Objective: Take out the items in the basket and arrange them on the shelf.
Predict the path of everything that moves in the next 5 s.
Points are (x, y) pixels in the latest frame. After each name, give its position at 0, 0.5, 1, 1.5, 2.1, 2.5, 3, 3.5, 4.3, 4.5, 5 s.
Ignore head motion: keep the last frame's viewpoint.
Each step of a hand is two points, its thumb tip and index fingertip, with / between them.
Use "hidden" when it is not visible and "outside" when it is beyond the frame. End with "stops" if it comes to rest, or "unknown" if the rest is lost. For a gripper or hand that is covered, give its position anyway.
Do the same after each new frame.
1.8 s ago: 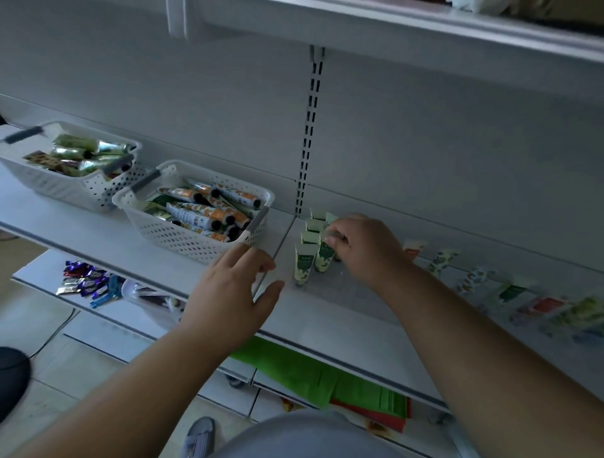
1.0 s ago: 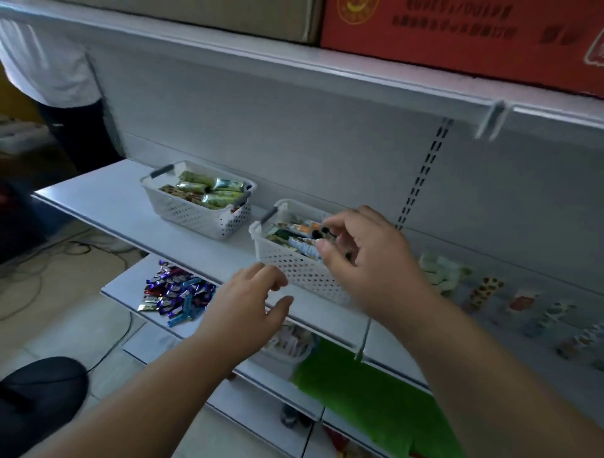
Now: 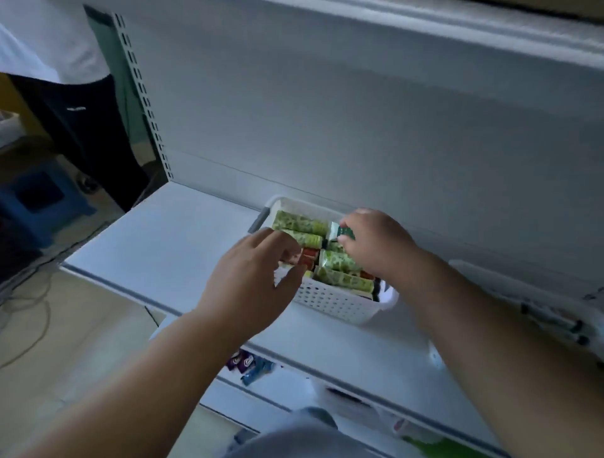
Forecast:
dark green and white floral tube: (341, 233) (354, 231) (434, 279) outside outside outside outside outside outside stops
light green patterned tube: (304, 240) (308, 238) (325, 222) outside outside outside outside outside outside stops
left hand: (300, 265)/(297, 255) (303, 225)/(307, 216) (330, 233)/(328, 213) outside outside outside outside outside outside outside outside
right hand: (343, 233)/(347, 226) (345, 232)/(353, 237) (439, 233)/(430, 255) outside outside outside outside outside outside outside outside

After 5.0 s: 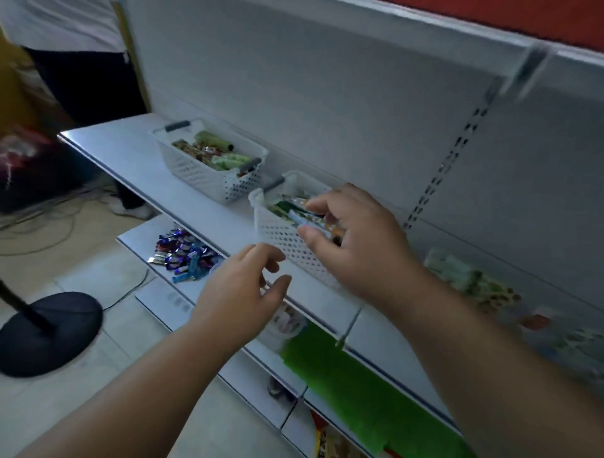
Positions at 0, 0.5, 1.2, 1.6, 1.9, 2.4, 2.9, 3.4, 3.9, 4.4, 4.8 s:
light green patterned tube: (235, 157) (235, 157) (227, 155) (225, 118) (206, 126) (225, 153) (398, 367) outside (603, 337) (564, 324) (508, 303)
light green patterned tube: (231, 166) (231, 166) (231, 166) (231, 166) (233, 169) (223, 119) (336, 305) (508, 324) (489, 289) (469, 298) (466, 299)
left hand: (288, 277)/(286, 259) (149, 181)/(151, 167) (163, 120)/(167, 112) (181, 125)/(187, 120) (219, 155)/(233, 153) (215, 115)/(214, 116) (347, 297)/(354, 289) (529, 319)/(538, 308) (516, 273)/(508, 269) (490, 284)/(485, 277) (479, 333)/(472, 319)
right hand: (302, 224)/(306, 207) (172, 137)/(180, 127) (234, 147)/(231, 147) (222, 118)/(224, 123) (204, 103)/(202, 120) (227, 129)/(220, 140) (416, 320)/(400, 322) outside outside (576, 304)/(572, 297) (525, 286)/(518, 280)

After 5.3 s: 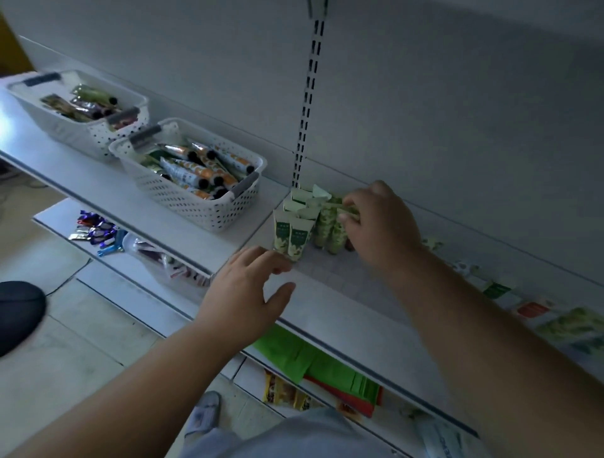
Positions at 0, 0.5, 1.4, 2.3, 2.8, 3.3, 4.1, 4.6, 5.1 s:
light green patterned tube: (100, 127) (100, 127) (100, 127) (46, 61) (24, 67) (53, 169) (340, 299) (398, 247) (393, 230)
light green patterned tube: (94, 95) (94, 95) (94, 95) (104, 97) (109, 88) (109, 154) (325, 255) (333, 227) (327, 230)
left hand: (294, 282)/(288, 269) (158, 261)/(154, 249) outside (63, 71)/(73, 68) (68, 72)/(68, 65) (56, 146)/(74, 130) (319, 237)/(322, 233) (340, 209)/(342, 199) (335, 212)/(339, 203)
right hand: (343, 214)/(346, 206) (120, 197)/(127, 167) (2, 60)/(4, 50) (31, 27)/(40, 32) (12, 30)/(6, 40) (31, 119)/(35, 131) (349, 255)/(342, 259) (401, 222)/(400, 215) (398, 205)/(401, 198)

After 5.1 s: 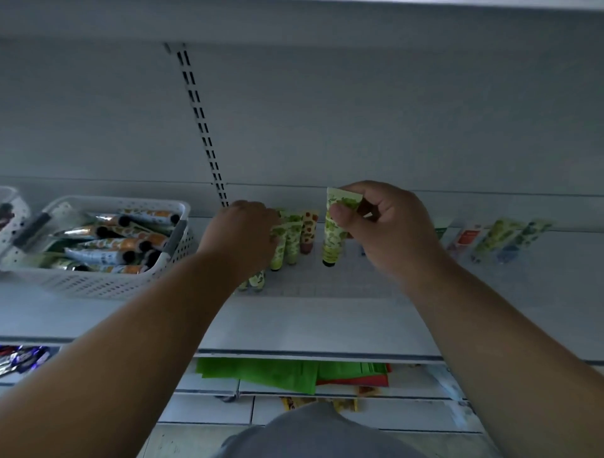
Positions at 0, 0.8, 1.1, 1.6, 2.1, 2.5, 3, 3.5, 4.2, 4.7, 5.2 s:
light green patterned tube: (337, 226) (290, 254) hidden hidden hidden hidden hidden hidden hidden hidden hidden
light green patterned tube: (278, 247) (271, 262) hidden hidden hidden hidden hidden hidden hidden hidden hidden
light green patterned tube: outside outside outside outside outside outside outside outside outside outside (238, 313)
cream tube with red spots: hidden hidden hidden hidden hidden hidden hidden hidden outside outside (166, 320)
left hand: (278, 228)/(278, 218) (256, 296)/(250, 285) (198, 327)/(188, 315) outside outside outside outside outside outside outside (181, 292)/(181, 289)
right hand: (331, 204)/(332, 196) (289, 245)/(289, 231) (195, 255)/(194, 228) outside outside outside outside outside outside outside (213, 295)/(204, 296)

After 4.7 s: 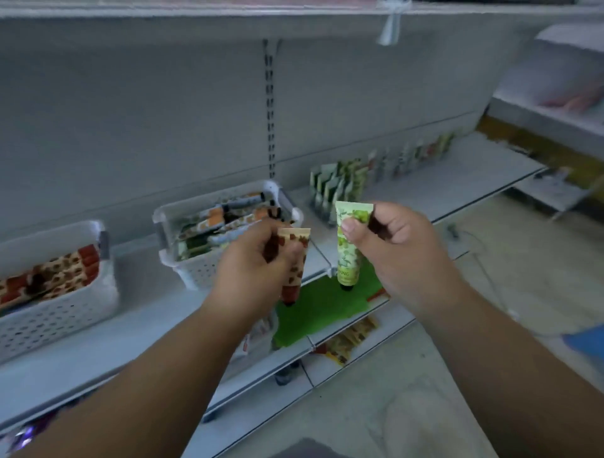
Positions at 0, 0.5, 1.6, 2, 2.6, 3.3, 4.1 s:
light green patterned tube: (350, 244) (424, 173) (359, 191) (361, 183) (363, 172) (363, 172) hidden
cream tube with red spots: (293, 263) (372, 208) (384, 206) (391, 192) (401, 148) (371, 163) hidden
left hand: (295, 241)/(298, 239) (373, 189)/(372, 188) (375, 197)/(379, 192) (388, 178)/(378, 171) (405, 176)/(387, 167) (397, 178)/(384, 173) (343, 280)/(330, 274)
right hand: (342, 219)/(341, 231) (420, 162)/(422, 160) (355, 184)/(350, 181) (385, 164)/(385, 168) (402, 134)/(404, 136) (368, 148)/(361, 145) (336, 235)/(317, 223)

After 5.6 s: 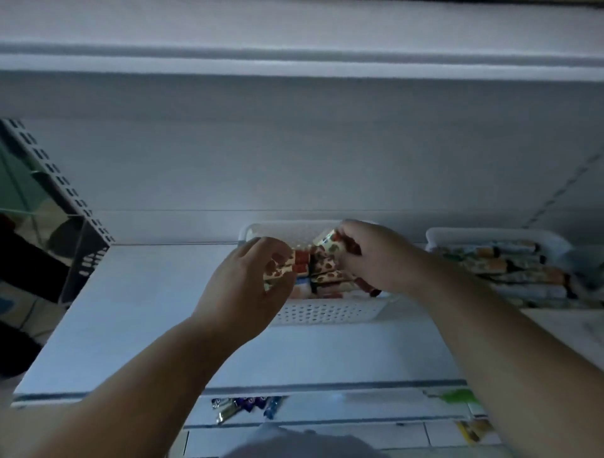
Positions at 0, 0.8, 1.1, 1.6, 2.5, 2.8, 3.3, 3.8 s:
cream tube with red spots: (336, 247) (444, 290) outside outside outside outside outside outside
cream tube with red spots: (283, 264) (323, 255) (549, 321) outside outside outside outside outside
left hand: (290, 274)/(289, 257) (328, 263)/(327, 247) (549, 335)/(560, 312) outside outside outside outside outside
right hand: (338, 250)/(347, 251) (436, 253)/(417, 266) outside outside outside outside outside outside

